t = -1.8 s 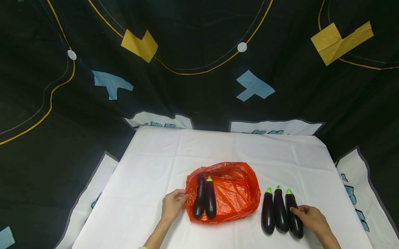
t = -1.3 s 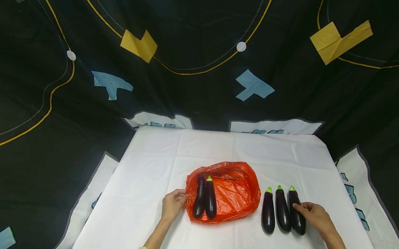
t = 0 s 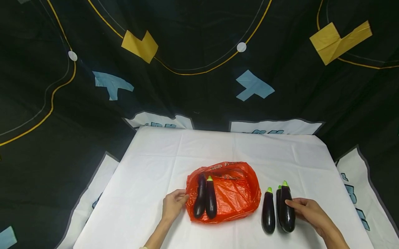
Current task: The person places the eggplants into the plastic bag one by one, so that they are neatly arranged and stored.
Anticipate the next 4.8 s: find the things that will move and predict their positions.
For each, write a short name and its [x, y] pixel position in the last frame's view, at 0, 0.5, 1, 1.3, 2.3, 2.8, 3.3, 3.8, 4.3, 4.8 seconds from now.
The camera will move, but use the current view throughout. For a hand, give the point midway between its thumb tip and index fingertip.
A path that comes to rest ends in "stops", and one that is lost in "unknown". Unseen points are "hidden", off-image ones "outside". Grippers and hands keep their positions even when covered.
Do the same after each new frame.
dark purple eggplant with green stem: [287, 207] [279, 203] [267, 197] [260, 194] [229, 194] [224, 196] [222, 197] stops
right hand: [282, 200] [275, 196] [262, 192] [255, 189] [224, 191] [219, 192] [216, 192] stops

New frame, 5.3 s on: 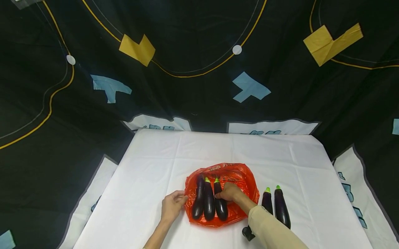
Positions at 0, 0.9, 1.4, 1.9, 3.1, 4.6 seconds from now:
right hand: [214, 196] [218, 191] [220, 191] [219, 191] [235, 185] [274, 206]

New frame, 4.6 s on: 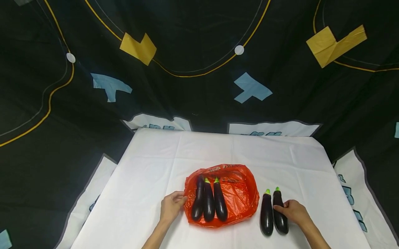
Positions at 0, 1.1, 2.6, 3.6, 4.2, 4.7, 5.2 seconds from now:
dark purple eggplant with green stem: [280, 211] [280, 210] [280, 206] [269, 197] [255, 193] [241, 194] [233, 196]
right hand: [274, 207] [273, 207] [274, 202] [263, 191] [249, 189] [235, 191] [227, 195]

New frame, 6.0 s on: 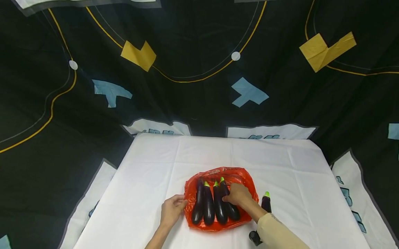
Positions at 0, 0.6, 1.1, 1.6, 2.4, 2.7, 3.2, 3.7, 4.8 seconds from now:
right hand: [222, 196] [222, 195] [222, 197] [221, 196] [222, 197] [222, 196] [223, 195] [228, 193] [267, 203]

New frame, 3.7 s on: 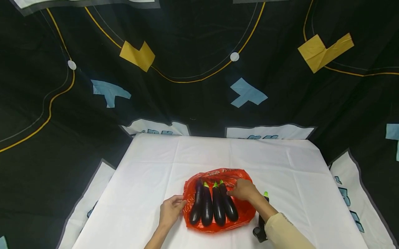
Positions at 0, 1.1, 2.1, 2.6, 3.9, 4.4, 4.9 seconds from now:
right hand: [227, 193] [266, 204] [261, 209] stops

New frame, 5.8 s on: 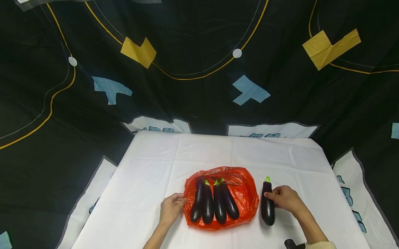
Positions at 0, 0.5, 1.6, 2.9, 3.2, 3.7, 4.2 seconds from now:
dark purple eggplant with green stem: [267, 202] [254, 195] [240, 196] stops
right hand: [263, 196] [248, 189] [233, 190] stops

